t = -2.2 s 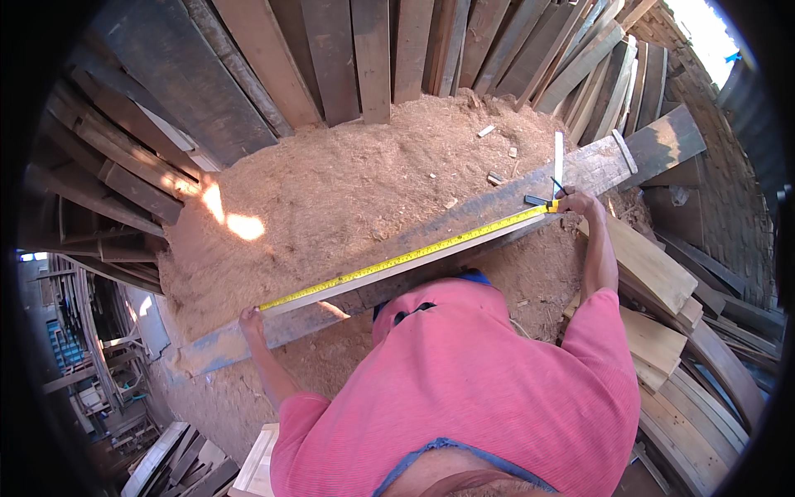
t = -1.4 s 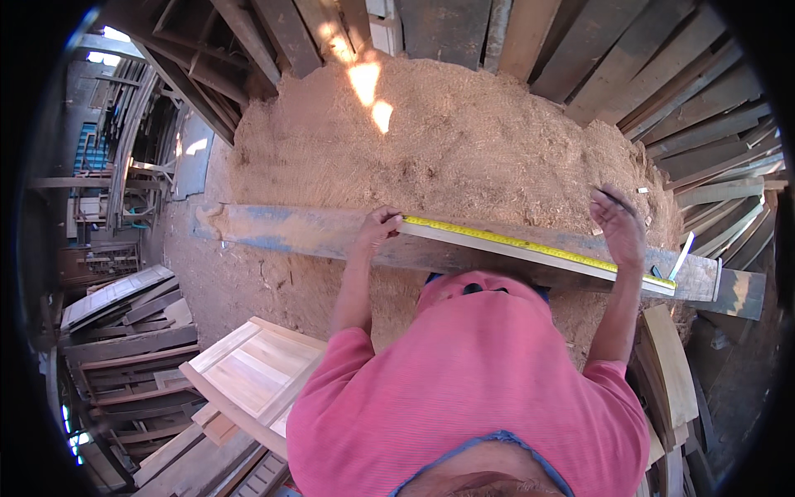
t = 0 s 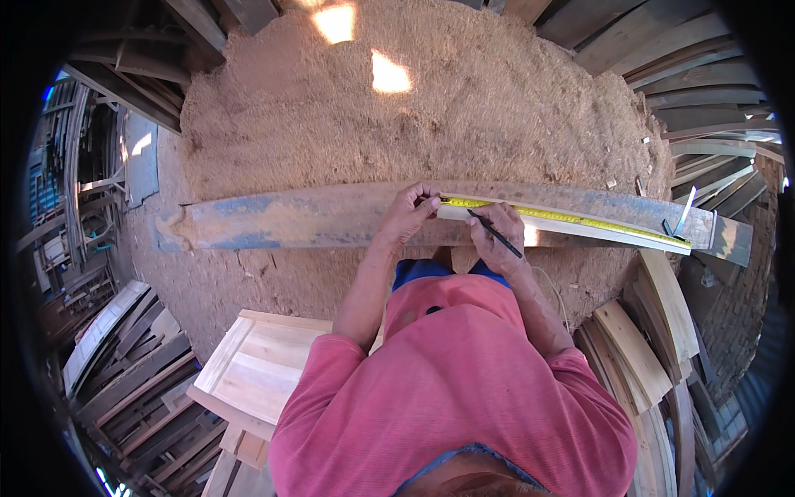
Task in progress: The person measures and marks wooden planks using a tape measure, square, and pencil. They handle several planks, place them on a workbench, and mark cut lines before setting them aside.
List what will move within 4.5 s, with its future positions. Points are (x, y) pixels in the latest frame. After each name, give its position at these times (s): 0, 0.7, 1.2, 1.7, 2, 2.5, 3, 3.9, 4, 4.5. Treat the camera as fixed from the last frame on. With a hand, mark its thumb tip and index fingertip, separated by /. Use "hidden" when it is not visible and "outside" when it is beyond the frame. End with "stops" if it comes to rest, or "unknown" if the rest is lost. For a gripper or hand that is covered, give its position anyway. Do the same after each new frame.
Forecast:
black pencil: (494, 234) (494, 233) (494, 231) (495, 231) (495, 231) (501, 231) (499, 232) (498, 231) (505, 224) (637, 235)
right hand: (473, 222)/(477, 215) (471, 221)/(476, 215) (470, 220)/(475, 214) (470, 219)/(474, 215) (470, 219)/(474, 214) (476, 217)/(481, 213) (476, 219)/(479, 213) (477, 218)/(480, 212) (488, 210)/(487, 202) (639, 212)/(639, 202)

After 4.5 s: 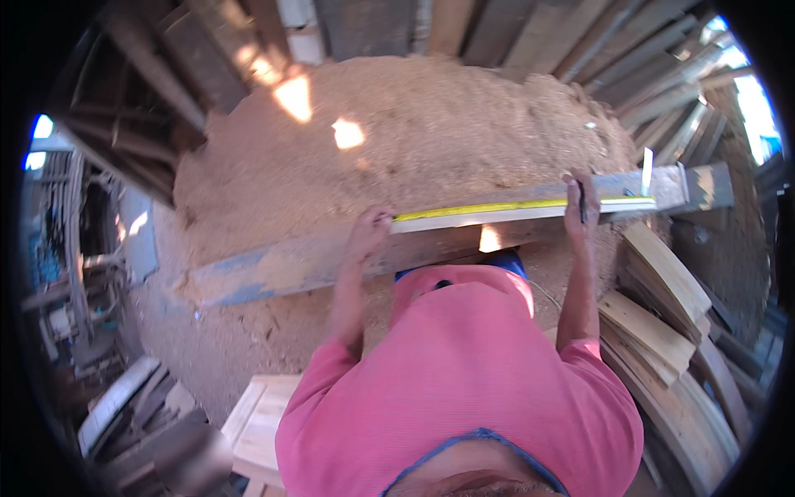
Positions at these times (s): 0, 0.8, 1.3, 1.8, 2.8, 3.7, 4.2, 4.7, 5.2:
yellow tape measure: (522, 205) (589, 185) (669, 178) (707, 158) (630, 159) (596, 186) stops
black pencil: (581, 201) hidden hidden (585, 162) hidden hidden hidden hidden hidden
metal try square with black handle: (646, 178) (646, 178) (646, 178) (646, 178) (646, 178) (646, 178) (646, 175) (636, 184) (646, 194)
left hand: (388, 220)/(390, 213) (463, 175)/(462, 170) (615, 150)/(615, 146) (673, 128)/(676, 122) (589, 151)/(590, 142) (543, 224)/(543, 205) (539, 227)/(541, 208) (544, 223)/(545, 206) (545, 225)/(544, 203)
right hand: (574, 180)/(574, 172) (621, 189)/(618, 197) (604, 169)/(602, 170) (586, 165)/(582, 157) (607, 156)/(589, 153) (593, 186)/(593, 189) (632, 191)/(631, 194) (618, 206)/(628, 224) (633, 214)/(631, 218)

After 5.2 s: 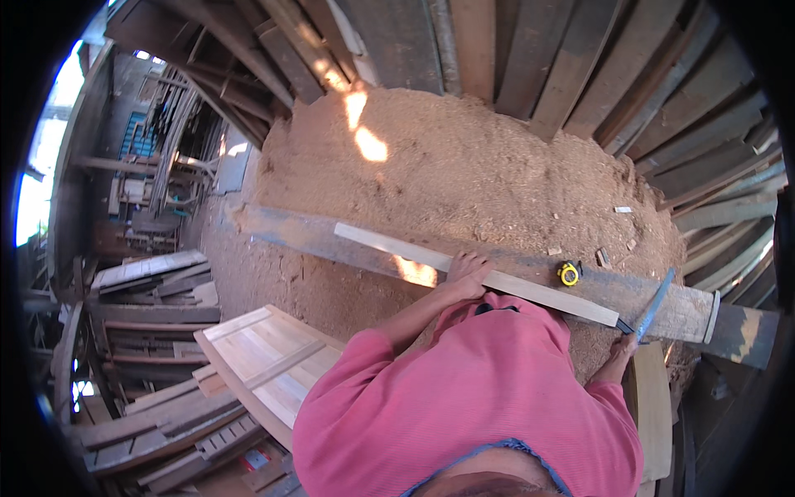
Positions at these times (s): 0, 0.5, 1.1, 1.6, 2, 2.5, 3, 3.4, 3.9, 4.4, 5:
black pencil: hidden hidden (403, 195) (379, 217) stops
metal try square with black handle: (651, 311) (590, 170) (358, 234) (327, 264) stops
narrow pale wooden plank: (491, 278) (446, 267) (404, 256) (374, 251) stops
left hand: (483, 286)/(492, 265) (489, 274)/(477, 237) (424, 268)/(403, 239) (405, 237)/(368, 216) stops
right hand: (632, 328)/(629, 331) (620, 215)/(621, 208) (411, 204)/(416, 204) (385, 225)/(391, 224) (384, 225)/(387, 225) (382, 225)/(385, 223) (383, 225)/(386, 223) stops

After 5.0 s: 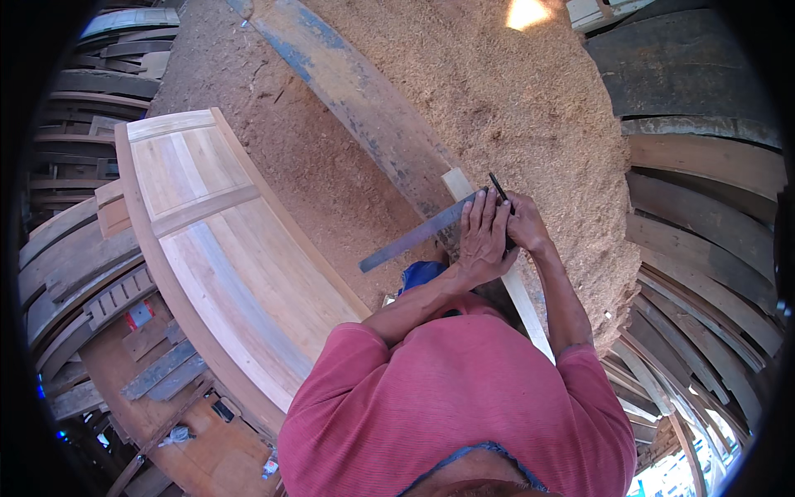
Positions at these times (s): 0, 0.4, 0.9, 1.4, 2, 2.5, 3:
black pencil: (499, 188) (497, 187) (497, 187) (497, 186) (497, 186) (498, 189) (508, 174)
right hand: (498, 208)/(493, 206) (494, 206)/(490, 203) (492, 206)/(489, 202) (495, 206)/(491, 201) (494, 205)/(491, 200) (496, 205)/(493, 199) (498, 176)/(494, 177)

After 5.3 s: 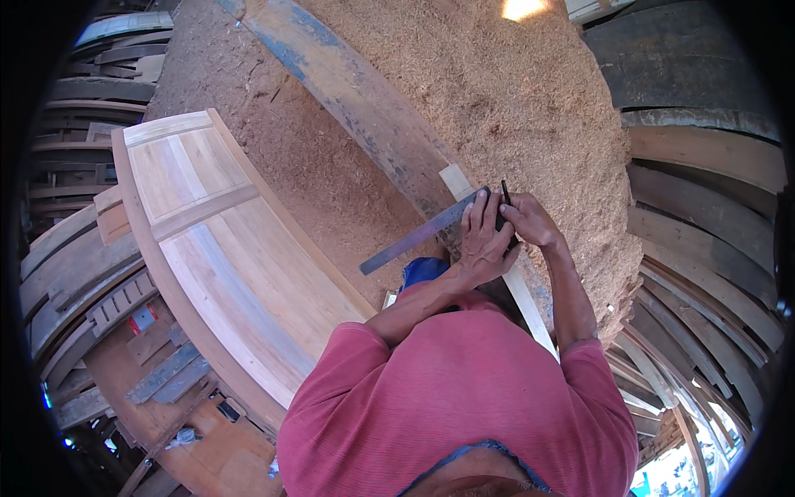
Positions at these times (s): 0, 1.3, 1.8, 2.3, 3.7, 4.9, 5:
black pencil: (506, 194) (504, 189) (504, 190) (537, 165) (506, 160) (580, 311) (579, 315)
metal try square with black handle: (430, 229) (429, 222) (428, 223) (428, 222) (429, 221) (597, 317) (581, 322)
narrow pale wooden plank: (522, 292) (521, 286) (520, 286) (520, 286) (521, 289) (526, 302) (529, 308)
left hand: (514, 245)/(511, 217) (513, 241)/(510, 211) (513, 241)/(510, 211) (514, 241)/(512, 218) (517, 241)/(513, 214) (511, 278)/(501, 249) (511, 286)/(501, 262)
right hand: (499, 208)/(495, 214) (499, 203)/(492, 207) (499, 203)/(494, 208) (525, 168)/(526, 166) (500, 169)/(505, 167) (571, 315)/(578, 315) (568, 320)/(575, 320)

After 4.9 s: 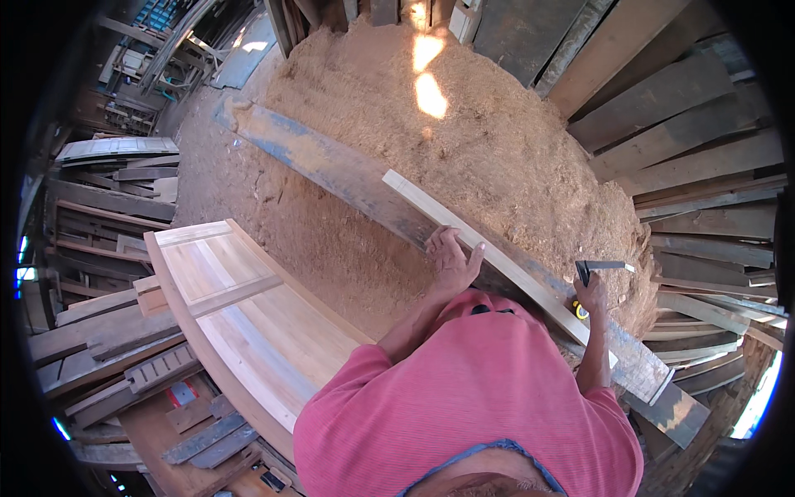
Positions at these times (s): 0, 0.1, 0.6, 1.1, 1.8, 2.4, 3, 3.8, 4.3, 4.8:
yellow tape measure: (580, 309) (580, 309) (580, 309) (580, 309) (576, 302) (531, 283) (416, 222) (445, 212) (443, 209) (441, 207)
black pencil: (585, 272) (588, 278) (621, 301) hidden hidden hidden hidden hidden hidden hidden
metal try square with black handle: (600, 265) (589, 280) (633, 300) (613, 331) (621, 329) stops
narrow pale wooden plank: (494, 257) (502, 263) (517, 275) (516, 277) (513, 269) (488, 249) stops
left hand: (481, 250)/(459, 227) (484, 258)/(463, 237) (501, 270)/(496, 243) (496, 269)/(490, 245) (520, 273)/(516, 243) (523, 265)/(520, 266) (440, 235)/(437, 234) (408, 174)/(408, 173) stops
right hand: (577, 279)/(587, 278) (578, 286)/(588, 286) (615, 301)/(617, 308) (586, 338)/(593, 337) (560, 309)/(582, 293) (524, 297)/(526, 270) (434, 245)/(458, 234) (506, 269)/(528, 259) (506, 262)/(526, 256) (504, 254)/(519, 254)

